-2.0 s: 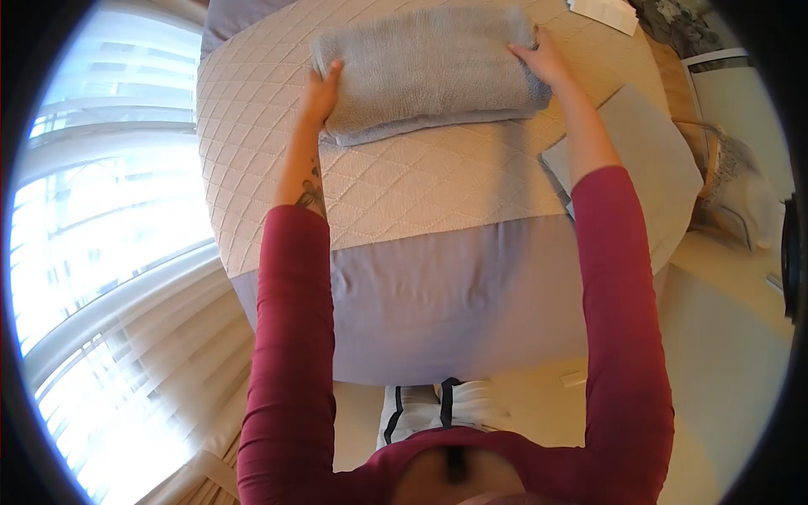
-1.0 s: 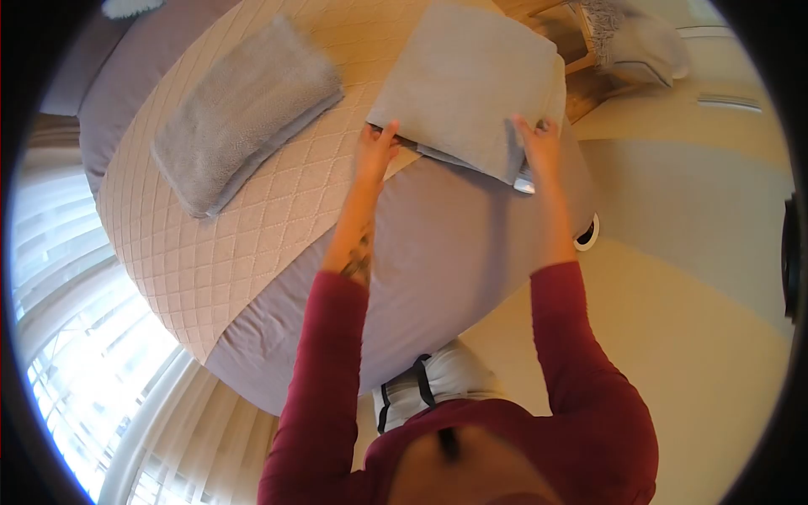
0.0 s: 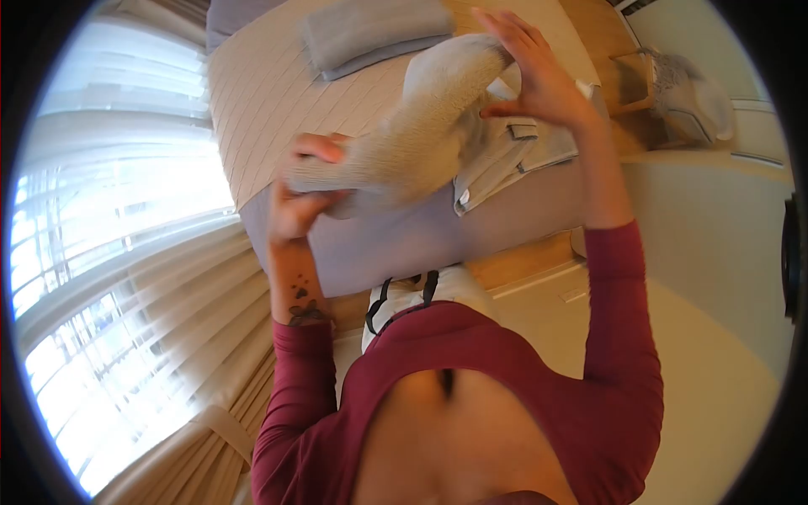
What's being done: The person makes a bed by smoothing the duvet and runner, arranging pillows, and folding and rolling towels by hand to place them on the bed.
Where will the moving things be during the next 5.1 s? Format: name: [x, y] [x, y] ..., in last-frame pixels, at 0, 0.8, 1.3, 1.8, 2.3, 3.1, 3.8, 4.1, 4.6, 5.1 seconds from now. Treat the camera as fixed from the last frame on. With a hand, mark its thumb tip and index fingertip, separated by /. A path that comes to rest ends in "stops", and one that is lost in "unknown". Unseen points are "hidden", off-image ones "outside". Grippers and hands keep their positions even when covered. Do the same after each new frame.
light gray towel: [410, 126] [277, 229] [330, 214] [334, 228] [350, 235] [346, 232] [333, 223] [331, 216] [319, 207] [324, 206]
left hand: [334, 186]/[325, 146] [283, 306]/[281, 290] [339, 266]/[319, 266] [353, 291]/[345, 291] [364, 310]/[362, 303] [375, 293]/[362, 274] [358, 263]/[345, 243] [359, 262]/[358, 247] [282, 228]/[292, 235] [259, 211]/[246, 213]
right hand: [492, 74]/[486, 16] [407, 205]/[375, 205] [407, 216]/[411, 197] [408, 218]/[408, 214] [422, 228]/[425, 231] [403, 236]/[401, 235] [387, 236]/[371, 231] [385, 233]/[361, 225] [375, 226]/[372, 222] [369, 222]/[372, 221]

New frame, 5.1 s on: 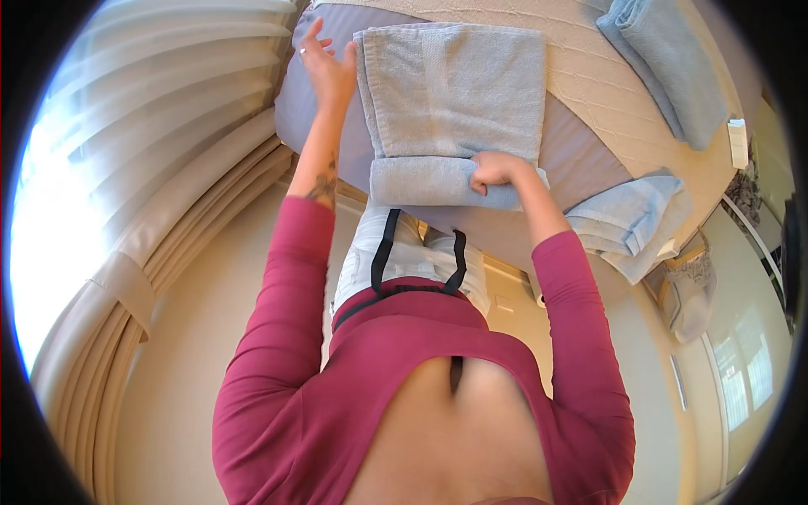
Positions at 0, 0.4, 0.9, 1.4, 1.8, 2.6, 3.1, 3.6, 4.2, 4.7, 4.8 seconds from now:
folded gray bath towel: [668, 67] [668, 67] [668, 67] [668, 67] [668, 67] [668, 67] [668, 67] [634, 46] [663, 64] stops
light gray towel: [454, 120] [454, 110] [451, 97] [453, 91] [449, 88] [445, 81] [730, 71] [707, 35] [704, 42] stops
light gray towel: [634, 222] [634, 222] [634, 222] [634, 222] [634, 222] [634, 222] [634, 222] [634, 222] [634, 222] [650, 244] [656, 249]
left hand: [371, 48]/[345, 31] [420, 171]/[430, 137] [424, 123]/[400, 90] [397, 112]/[369, 85] [430, 95]/[434, 58] [366, 26]/[371, 21] outside [646, 26]/outside [657, 116]/[665, 103] [643, 255]/[664, 215] [637, 259]/[653, 224]
right hand: [485, 188]/[479, 179] [478, 180]/[472, 148] [485, 123]/[475, 116] [483, 119]/[461, 72] [480, 101]/[462, 67] [500, 106]/[485, 87] [750, 115]/[732, 84] unknown

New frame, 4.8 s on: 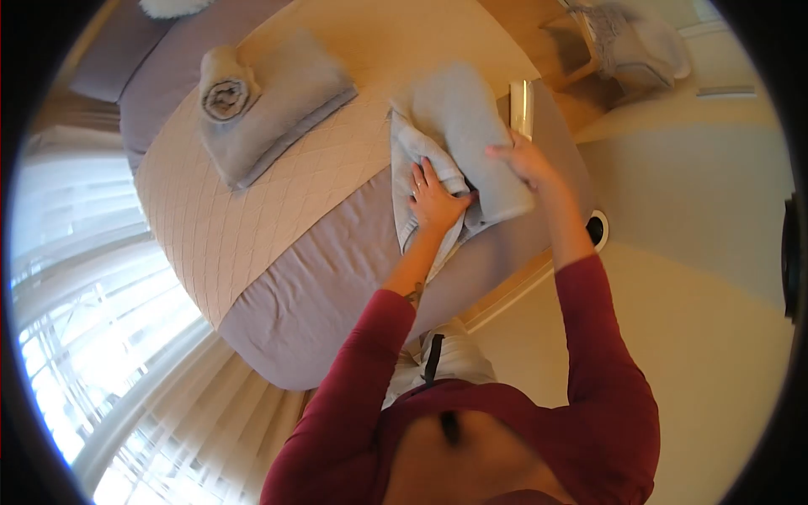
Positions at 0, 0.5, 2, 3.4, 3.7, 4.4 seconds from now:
light gray towel: [457, 154] [285, 314] [292, 325] [233, 487] outside [279, 337]
left hand: [465, 185]/[422, 158] [173, 262]/[148, 251] [327, 368]/[326, 355] [145, 502]/[135, 483] outside [323, 386]/[318, 383]
right hand: [485, 150]/[491, 130] [374, 337]/[379, 310] [363, 279]/[365, 265] [47, 331]/[36, 315] unknown

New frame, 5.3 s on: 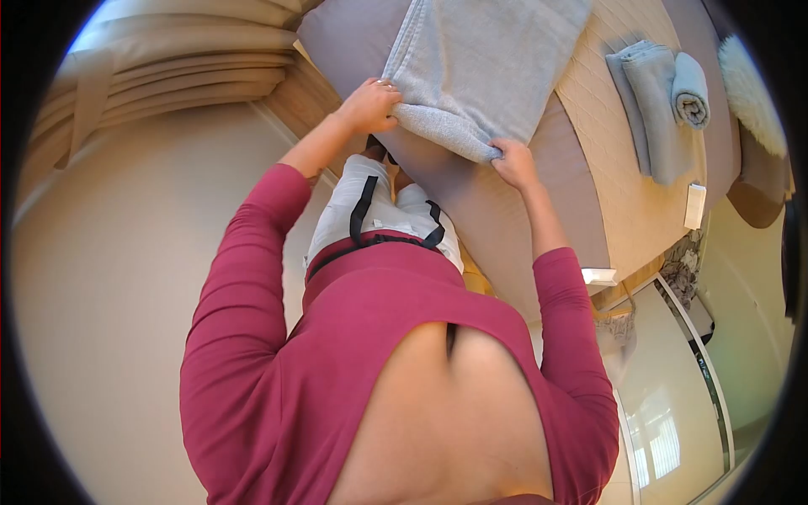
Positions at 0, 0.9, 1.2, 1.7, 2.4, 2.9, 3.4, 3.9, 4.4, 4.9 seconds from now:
light gray towel: [480, 73] [476, 85] [470, 87] [475, 78] [466, 88] [481, 70] [487, 59] [497, 45] [506, 38] [648, 124]
left hand: [390, 114]/[399, 98] [402, 105]/[421, 82] [395, 94]/[395, 77] [422, 92]/[436, 59] [413, 70]/[408, 64] [431, 76]/[447, 39] [454, 39]/[457, 40] [454, 4]/[444, 4] [494, 30]/[495, 34] [657, 103]/[641, 114]
right hand: [498, 154]/[490, 142] [475, 144]/[472, 121] [477, 146]/[470, 126] [465, 126]/[467, 89] [473, 135]/[470, 95] [477, 103]/[474, 71] [504, 101]/[516, 63] [530, 89]/[531, 44] [545, 73]/[531, 45] [645, 180]/[637, 146]

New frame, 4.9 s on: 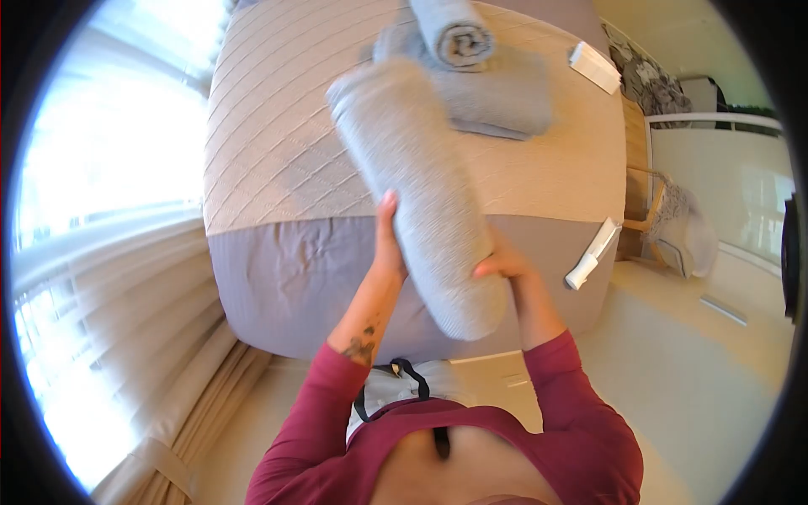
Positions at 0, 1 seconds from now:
light gray towel: [423, 196] [501, 37]
left hand: [388, 187]/[415, 179] [457, 19]/[426, 11]
right hand: [472, 270]/[453, 207] [497, 10]/[496, 18]

